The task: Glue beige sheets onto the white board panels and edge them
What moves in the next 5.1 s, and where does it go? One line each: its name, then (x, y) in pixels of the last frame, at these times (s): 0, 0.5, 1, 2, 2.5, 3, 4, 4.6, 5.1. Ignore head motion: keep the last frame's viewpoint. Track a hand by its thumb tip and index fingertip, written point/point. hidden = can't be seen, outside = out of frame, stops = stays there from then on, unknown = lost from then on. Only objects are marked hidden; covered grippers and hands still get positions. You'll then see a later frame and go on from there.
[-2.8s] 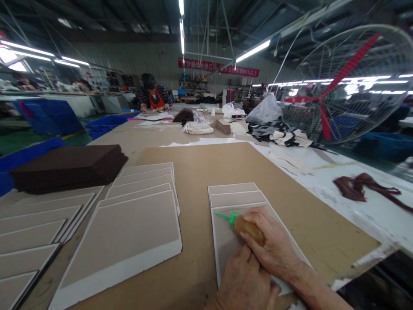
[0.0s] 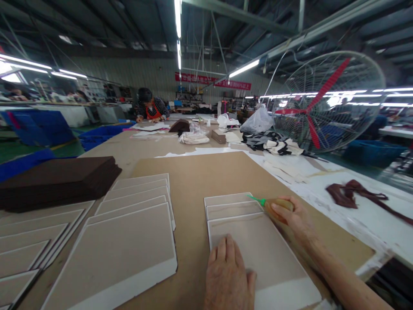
amber glue bottle with green nozzle: (277, 206) (272, 202) (252, 201) (260, 197) (231, 201) (191, 206) (129, 223) (165, 203) (179, 202)
beige panel with white edges: (121, 252) (121, 252) (121, 252) (121, 252) (121, 252) (121, 252) (121, 252) (121, 252) (123, 264)
left hand: (253, 271)/(234, 242) (254, 271)/(235, 243) (256, 272)/(236, 242) (251, 275)/(237, 247) (111, 273)/(126, 257) (117, 272)/(127, 266) (120, 274)/(128, 269) (121, 275)/(126, 269) (65, 307)/(60, 297)
right hand: (272, 204)/(277, 201) (268, 202)/(271, 199) (248, 203)/(251, 198) (256, 193)/(260, 191) (225, 197)/(230, 196) (183, 207)/(192, 202) (122, 229)/(132, 219) (153, 201)/(168, 196) (170, 199)/(182, 194)

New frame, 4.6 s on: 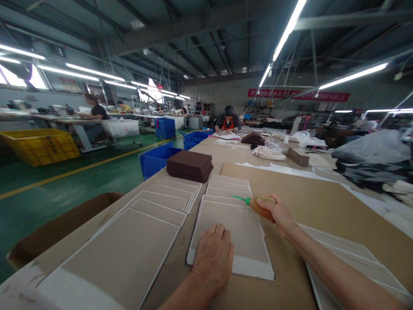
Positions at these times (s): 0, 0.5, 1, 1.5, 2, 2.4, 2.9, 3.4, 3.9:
amber glue bottle with green nozzle: (262, 205) (276, 211) (275, 210) (276, 211) (276, 210) stops
left hand: (229, 244)/(230, 242) (202, 242)/(197, 234) (196, 246)/(187, 231) (200, 255)/(199, 240) (205, 251)/(201, 235) (197, 257)/(190, 236) (192, 260)/(188, 240) (229, 249)/(230, 237) (227, 248)/(229, 238)
right hand: (257, 200)/(261, 200) (272, 204)/(276, 204) (273, 203)/(276, 204) (271, 203)/(275, 204) (270, 204)/(274, 204) stops

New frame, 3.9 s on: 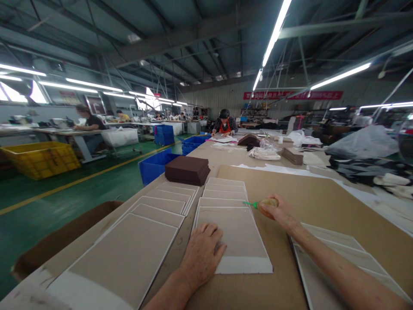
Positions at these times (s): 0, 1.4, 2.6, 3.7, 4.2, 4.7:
amber glue bottle with green nozzle: (268, 205) (219, 199) (258, 196) (227, 190) (263, 193) (259, 192)
right hand: (262, 204)/(266, 202) (216, 200)/(220, 198) (254, 193)/(259, 193) (224, 184)/(228, 185) (261, 183)/(263, 187) (255, 186)/(259, 188)

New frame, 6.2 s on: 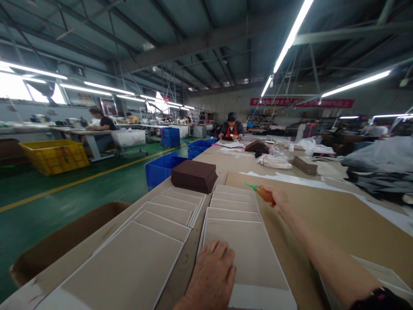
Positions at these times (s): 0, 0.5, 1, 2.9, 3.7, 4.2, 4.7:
amber glue bottle with green nozzle: (265, 193) (265, 195) (264, 196) (221, 197) (214, 195) (201, 191) (191, 188)
left hand: (232, 267)/(236, 264) (231, 267)/(237, 259) (231, 268)/(236, 261) (126, 262)/(129, 252) (124, 266)/(131, 256) stops

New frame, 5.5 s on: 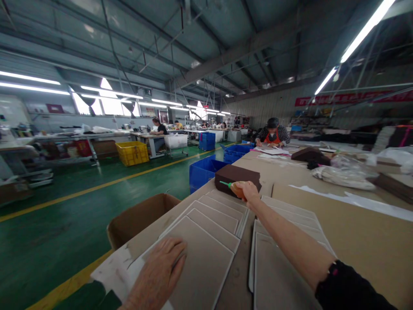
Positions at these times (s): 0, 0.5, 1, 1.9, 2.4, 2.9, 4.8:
amber glue bottle with green nozzle: (239, 189) (271, 212) (253, 203) (229, 191) (271, 205) hidden (226, 192)
right hand: (238, 182)/(239, 185) (266, 205)/(270, 204) unknown

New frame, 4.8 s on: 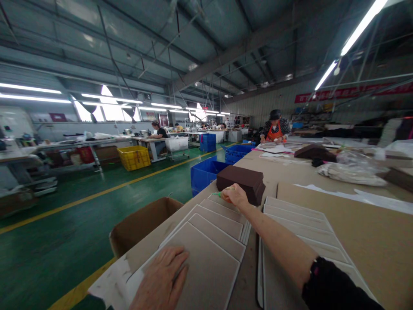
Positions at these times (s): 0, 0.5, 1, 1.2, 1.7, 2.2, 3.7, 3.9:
amber glue bottle with green nozzle: (229, 195) (274, 215) (271, 222) (270, 224) (246, 212) (224, 201) (256, 225) (244, 218)
right hand: (224, 190)/(229, 191) (269, 206)/(272, 207) unknown

